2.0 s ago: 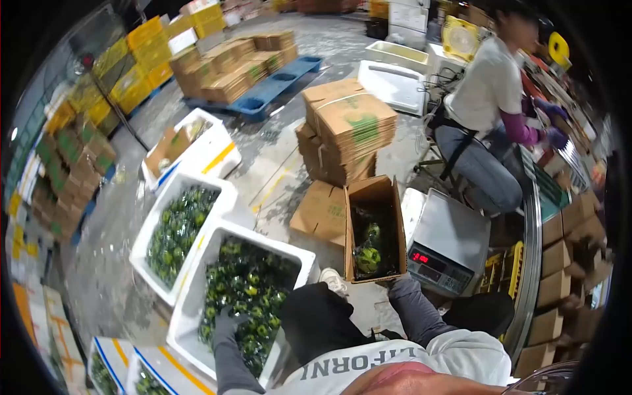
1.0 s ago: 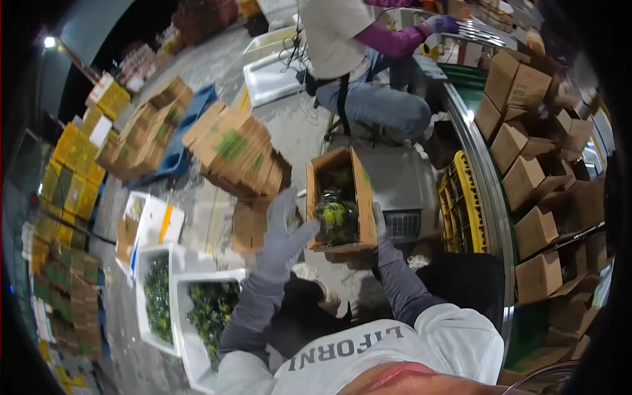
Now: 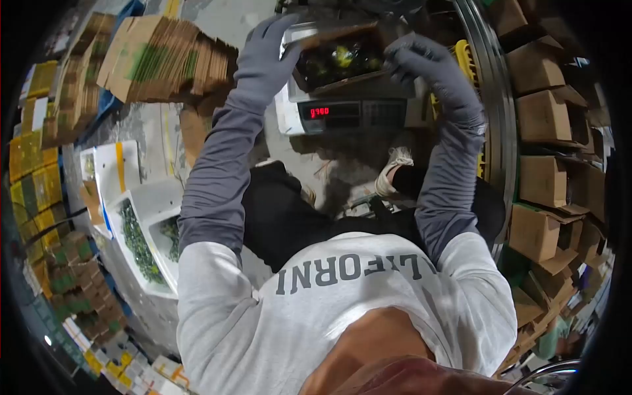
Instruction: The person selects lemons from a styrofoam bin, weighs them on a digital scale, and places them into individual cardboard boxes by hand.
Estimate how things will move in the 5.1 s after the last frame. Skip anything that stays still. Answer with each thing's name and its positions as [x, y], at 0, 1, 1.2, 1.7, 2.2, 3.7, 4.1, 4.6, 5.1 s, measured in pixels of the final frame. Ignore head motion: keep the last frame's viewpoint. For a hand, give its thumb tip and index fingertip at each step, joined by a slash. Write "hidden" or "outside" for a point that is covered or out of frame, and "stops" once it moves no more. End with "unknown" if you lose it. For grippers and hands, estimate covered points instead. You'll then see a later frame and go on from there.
brown cardboard box with green print: [341, 57] [341, 57] [341, 57] [341, 57] [341, 57] [341, 57] [341, 57] [341, 57] [334, 72]
green lemon in plastic wrap: hidden hidden hidden hidden hidden hidden [184, 229] [337, 68] [322, 78]
left hand: [298, 45]/[295, 17] [331, 76]/[336, 63] [191, 134]/[182, 118] unknown
right hand: [397, 56]/[386, 54] [351, 68]/[352, 61] [373, 56]/[365, 45] [393, 77]/[386, 66] [397, 77]/[389, 67] [401, 67]/[393, 57] [405, 59]/[396, 51] [416, 73]/[408, 60] [354, 77]/[348, 70]

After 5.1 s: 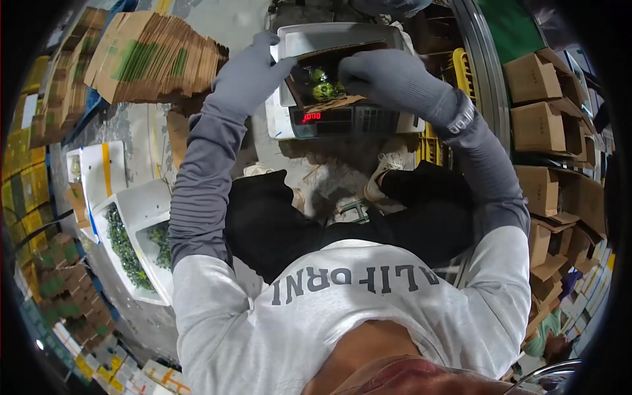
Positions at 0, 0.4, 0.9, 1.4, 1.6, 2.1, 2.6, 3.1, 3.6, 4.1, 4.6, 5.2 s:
brown cardboard box with green print: [331, 77] [336, 61] [331, 66] [339, 56] [345, 58] [478, 13] [555, 54] hidden hidden hidden hidden hidden
brown cardboard box with green print: [181, 136] [181, 136] [181, 136] [181, 136] [181, 136] [181, 136] [181, 136] [181, 136] [207, 127] [196, 129] [236, 37] [346, 56]
left hand: [288, 61]/[277, 45] [285, 60]/[279, 57] [277, 66]/[278, 53] [305, 67]/[307, 62] [306, 69]/[310, 65] [447, 0]/[461, 14] [529, 44]/[513, 43] [265, 78]/[271, 84] [199, 120]/[186, 128] [172, 148]/[172, 145] [205, 43]/[233, 34] [322, 18]/outside
right hand: [354, 85]/[347, 77] [304, 85]/[306, 83] [373, 49]/[367, 40] [367, 59]/[361, 60] [382, 42]/[368, 46] [521, 106]/[517, 91] [529, 134]/[526, 114] [370, 109]/[360, 99] [227, 130]/[243, 117] [228, 147]/[232, 126] [275, 73]/[279, 55] [347, 37]/[352, 42]

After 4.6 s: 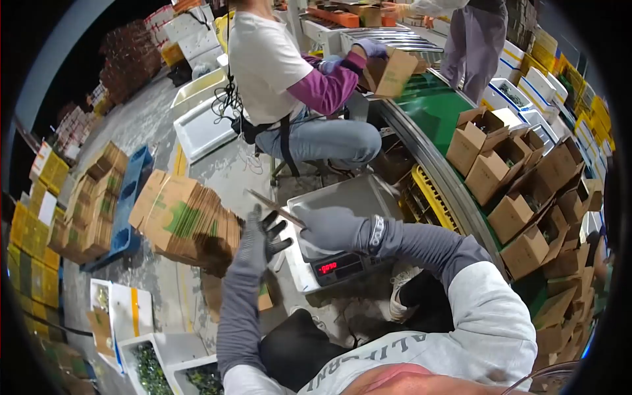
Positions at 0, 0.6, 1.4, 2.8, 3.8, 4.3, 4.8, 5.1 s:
brown cardboard box with green print: [281, 211] [343, 212] [350, 215] [327, 230] [206, 334] [203, 339] [197, 386] outside
left hand: [253, 215]/[266, 209] [321, 188]/[297, 171] [312, 204]/[305, 196] [211, 394]/outside outside/[230, 391] [208, 374]/[201, 376] outside outside
right hand: [307, 233]/[304, 221] [340, 198]/[343, 199] [331, 192]/[324, 177] [319, 217]/[319, 175] [207, 303]/[210, 292] [206, 306]/[208, 299] [188, 354]/[190, 348] outside/[197, 394]

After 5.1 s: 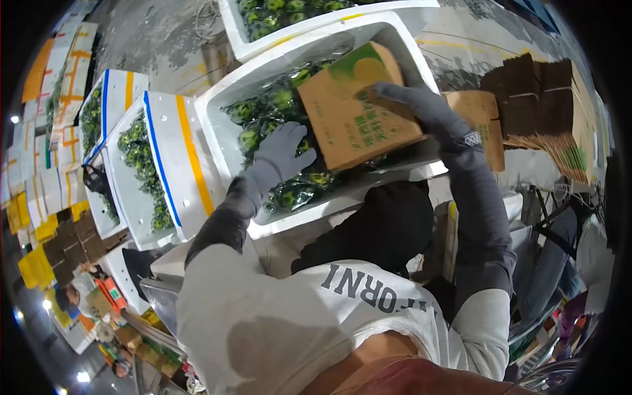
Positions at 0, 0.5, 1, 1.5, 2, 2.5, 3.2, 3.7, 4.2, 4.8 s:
brown cardboard box with green print: [357, 107] [341, 107] [360, 107] [435, 179] [486, 248] [510, 295] [516, 302] [517, 306] [516, 294] [511, 291]
green lemon in plastic wrap: hidden [285, 132] hidden hidden hidden [520, 239] hidden hidden hidden hidden
left hand: [310, 152]/[303, 129] [276, 110]/[272, 100] [334, 132]/[330, 120] [330, 129]/[320, 101] [371, 110]/[379, 91] [511, 306]/[517, 307] [522, 268]/[536, 267] [529, 278]/[541, 268] [523, 270]/[537, 258] [510, 263]/[513, 244]
right hand: [378, 86]/[380, 69] [368, 88]/[363, 82] [403, 92]/[387, 91] unknown

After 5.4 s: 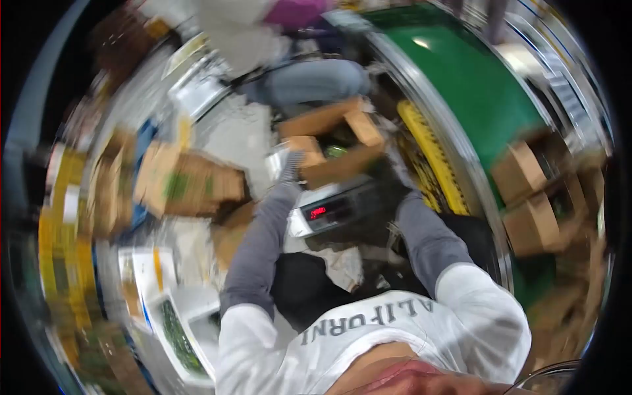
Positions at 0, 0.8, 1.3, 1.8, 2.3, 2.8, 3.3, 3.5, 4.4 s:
brown cardboard box with green print: [332, 141] [453, 56] hidden hidden hidden hidden hidden hidden hidden
brown cardboard box with green print: [233, 235] [233, 235] [244, 237] [226, 244] [233, 212] [311, 189] [303, 186] [304, 189] [321, 177]
left hand: [296, 151]/[308, 152] [374, 160]/[377, 141] [227, 249]/[221, 253] [207, 258]/[209, 256] [208, 208]/[226, 198] [291, 157]/[291, 149] [270, 157]/[283, 158] [274, 159]/[277, 151] [288, 169]/[284, 158]
right hand: [375, 153]/[368, 155] [379, 151]/[364, 158] [276, 236]/[276, 239] [250, 253]/[253, 240] [259, 232]/[253, 210] [289, 177]/[298, 174] [283, 175]/[282, 184] [278, 178]/[285, 177] [318, 146]/[311, 138]

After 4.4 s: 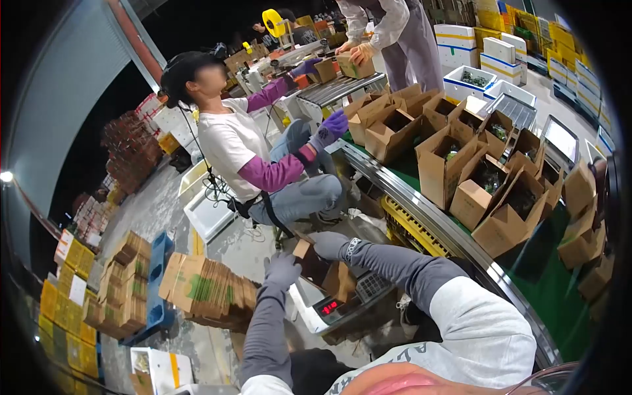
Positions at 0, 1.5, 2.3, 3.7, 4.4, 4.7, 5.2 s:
brown cardboard box with green print: [324, 269] [293, 294] outside outside outside stops
left hand: [298, 266]/[293, 259] [226, 349]/[210, 347] outside outside outside outside outside
right hand: [317, 245]/[311, 241] [307, 279]/[303, 241] [202, 380]/[198, 362] outside outside stops

